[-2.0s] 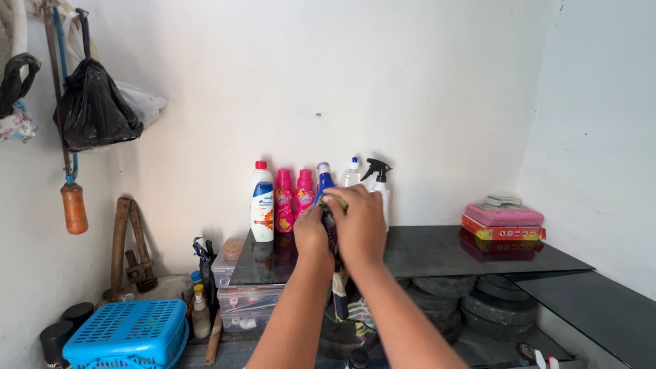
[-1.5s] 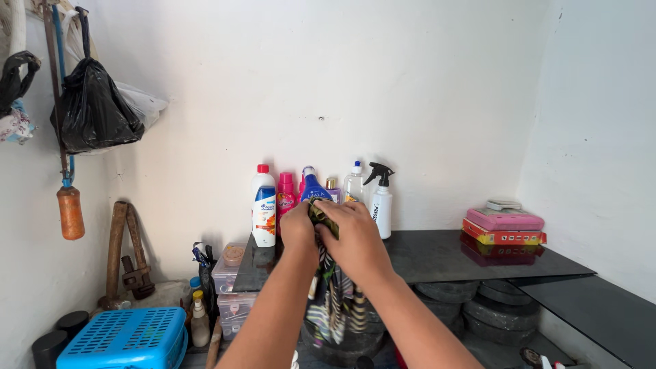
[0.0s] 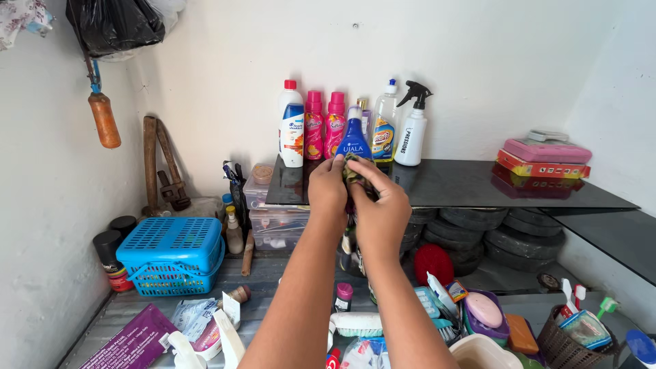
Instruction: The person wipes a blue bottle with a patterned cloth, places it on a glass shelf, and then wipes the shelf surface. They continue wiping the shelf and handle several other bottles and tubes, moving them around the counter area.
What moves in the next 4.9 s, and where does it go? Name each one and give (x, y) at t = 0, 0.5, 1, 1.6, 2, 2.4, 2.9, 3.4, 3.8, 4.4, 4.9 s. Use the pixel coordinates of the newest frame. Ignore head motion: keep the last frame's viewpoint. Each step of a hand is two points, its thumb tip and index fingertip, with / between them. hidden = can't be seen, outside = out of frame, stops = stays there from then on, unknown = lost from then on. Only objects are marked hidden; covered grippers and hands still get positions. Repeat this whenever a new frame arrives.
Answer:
blue Ujala bottle: (354, 150) (351, 176) (350, 196) (388, 193) (385, 177) (382, 181) (397, 179) (449, 180) (439, 180) (445, 206) (435, 217)
patterned cloth: (353, 220) (341, 267) (347, 277) (403, 243) (420, 250) (423, 238) (437, 240) (466, 232) (448, 250) (432, 254) (430, 263)
left hand: (339, 155)/(349, 158) (339, 183)/(342, 184) (345, 205)/(340, 205) (380, 198)/(384, 199) (378, 186)/(379, 185) (387, 191)/(373, 190) (397, 188)/(394, 188) (444, 185)/(443, 188) (434, 185)/(434, 186) (444, 222)/(433, 204) (422, 228)/(412, 225)
right hand: (354, 183)/(353, 162) (349, 209)/(345, 194) (362, 218)/(354, 200) (417, 202)/(410, 186) (416, 217)/(418, 195) (424, 209)/(414, 197) (434, 210)/(437, 185) (486, 179)/(474, 163) (455, 226)/(456, 206) (447, 214)/(439, 204) (452, 215)/(433, 215)

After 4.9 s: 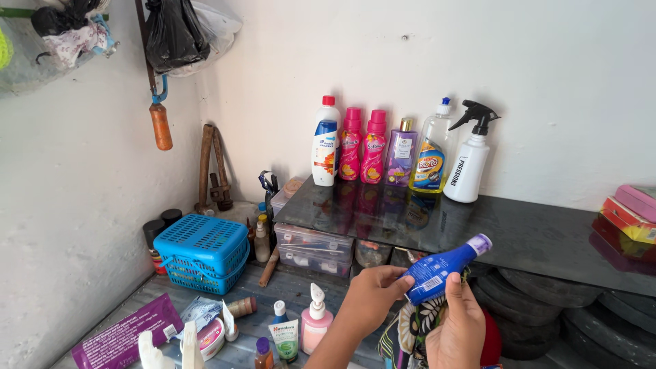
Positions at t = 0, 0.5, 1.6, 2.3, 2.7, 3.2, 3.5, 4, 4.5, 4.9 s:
blue Ujala bottle: (437, 272) (419, 269) (410, 256) (358, 206) (370, 217) (321, 193) (316, 211) (331, 213) (331, 229) (326, 238)
patterned cloth: (418, 326) (459, 311) (421, 311) (399, 277) (361, 312) (349, 284) (343, 273) (301, 275) (312, 271) (314, 269)
left hand: (412, 280)/(409, 273) (403, 288)/(400, 271) (392, 271)/(390, 257) (349, 235)/(360, 229) (357, 242)/(372, 237) (314, 217)/(328, 215) (306, 231)/(314, 224) (318, 238)/(320, 228) (316, 251)/(319, 237) (313, 253)/(317, 239)
right hand: (459, 274)/(440, 268) (512, 273)/(490, 260) (437, 242)/(430, 224) (415, 219)/(415, 213) (390, 221)/(384, 216) (377, 253)/(379, 259) (391, 232)/(387, 228) (325, 251)/(317, 226) (327, 258)/(307, 230) (336, 251)/(315, 222)

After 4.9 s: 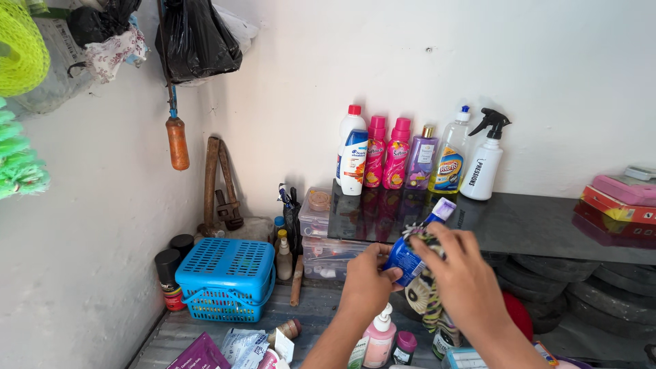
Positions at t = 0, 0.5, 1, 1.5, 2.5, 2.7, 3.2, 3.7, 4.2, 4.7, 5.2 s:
blue Ujala bottle: (410, 251) (409, 244) (429, 256) (435, 258) (478, 250) (481, 254) (466, 248) (460, 243) (436, 225) (443, 236) (449, 239)
patterned cloth: (424, 287) (457, 261) (446, 293) (434, 315) (497, 295) (500, 294) (514, 279) (493, 283) (478, 269) (492, 252) (483, 255)
left hand: (400, 268)/(397, 253) (396, 266)/(389, 253) (417, 278)/(411, 258) (422, 277)/(423, 259) (476, 249)/(467, 235) (490, 263)/(473, 243) (470, 254)/(455, 236) (461, 236)/(447, 225) (438, 214)/(428, 206) (444, 227)/(431, 213) (450, 228)/(443, 217)
right hand: (443, 264)/(416, 236) (483, 218)/(479, 204) (460, 222)/(461, 210) (445, 250)/(442, 246) (486, 245)/(475, 227) (495, 247)/(484, 236) (566, 239)/(522, 233) (483, 222)/(485, 213) (463, 204)/(468, 185) (474, 185)/(476, 167) (478, 200)/(482, 186)

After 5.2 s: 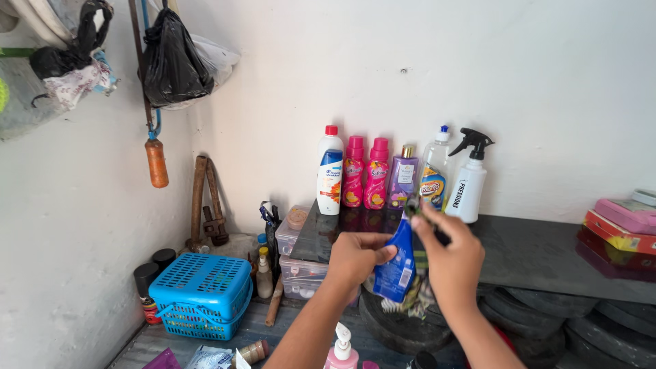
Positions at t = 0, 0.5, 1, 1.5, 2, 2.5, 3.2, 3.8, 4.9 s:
blue Ujala bottle: (396, 260) (385, 251) (407, 234) (390, 225) (377, 208) (367, 210) (356, 196) (353, 189) (353, 189)
patterned cloth: (418, 279) (424, 296) (414, 294) (410, 277) (414, 274) (398, 259) (379, 247) (394, 239) (448, 233)
left hand: (395, 249)/(394, 238) (378, 239)/(385, 231) (398, 223)/(396, 219) (392, 236)/(384, 214) (374, 216)/(355, 190) (365, 219)/(357, 198) (344, 219)/(342, 206) (336, 221)/(336, 207) (340, 215)/(343, 214)
right hand: (415, 222)/(423, 207) (431, 265)/(428, 253) (421, 231)/(418, 222) (414, 220)/(417, 200) (387, 224)/(393, 213) (374, 218)/(382, 209) (361, 207)/(368, 200) (388, 200)/(396, 191) (428, 232)/(432, 228)

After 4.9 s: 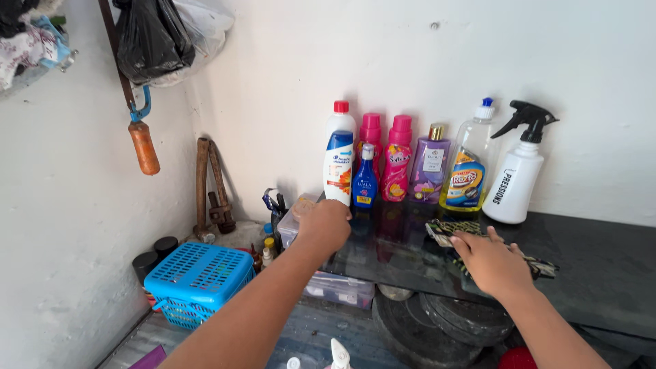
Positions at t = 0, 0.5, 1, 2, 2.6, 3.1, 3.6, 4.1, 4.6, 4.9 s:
patterned cloth: (477, 246) (463, 256) (469, 247) (448, 262) (391, 249) (365, 255) (426, 257) (515, 278) (606, 297) (546, 282)
left hand: (343, 220)/(348, 219) (369, 234)/(372, 226) (446, 255)/(432, 240) (307, 235)/(303, 230) (298, 227)/(289, 242) (301, 235)/(302, 239) (341, 250)/(340, 235) (461, 322)/(436, 274) (542, 333)/(500, 268) (570, 300)/(533, 252)
right hand: (451, 244)/(456, 237) (445, 249)/(453, 245) (459, 215)/(460, 214) (420, 272)/(424, 246) (352, 237)/(369, 222) (369, 280)/(367, 252) (412, 270)/(420, 257) (515, 290)/(516, 264) (626, 317)/(609, 291) (554, 304)/(527, 289)

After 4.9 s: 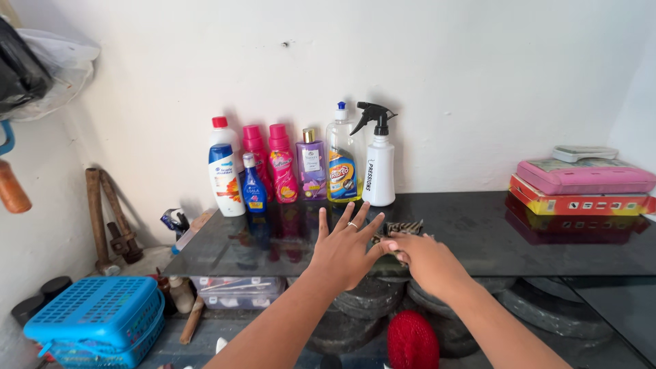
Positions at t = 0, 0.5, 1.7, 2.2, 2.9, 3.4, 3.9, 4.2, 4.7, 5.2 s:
patterned cloth: (403, 238) (467, 217) (585, 234) (642, 304) outside outside outside outside outside (629, 316)
left hand: (394, 245)/(378, 213) (362, 231)/(358, 211) (398, 265)/(402, 230) (481, 323)/(482, 270) (448, 313)/(452, 272) (436, 338)/(456, 297) (445, 346)/(469, 330) (480, 336)/(504, 316) (546, 348)/(567, 324) (539, 322)/(566, 314)
right hand: (408, 254)/(392, 247) (462, 222)/(450, 210) (599, 245)/(614, 249) outside outside outside outside outside outside (567, 300)/(576, 284)

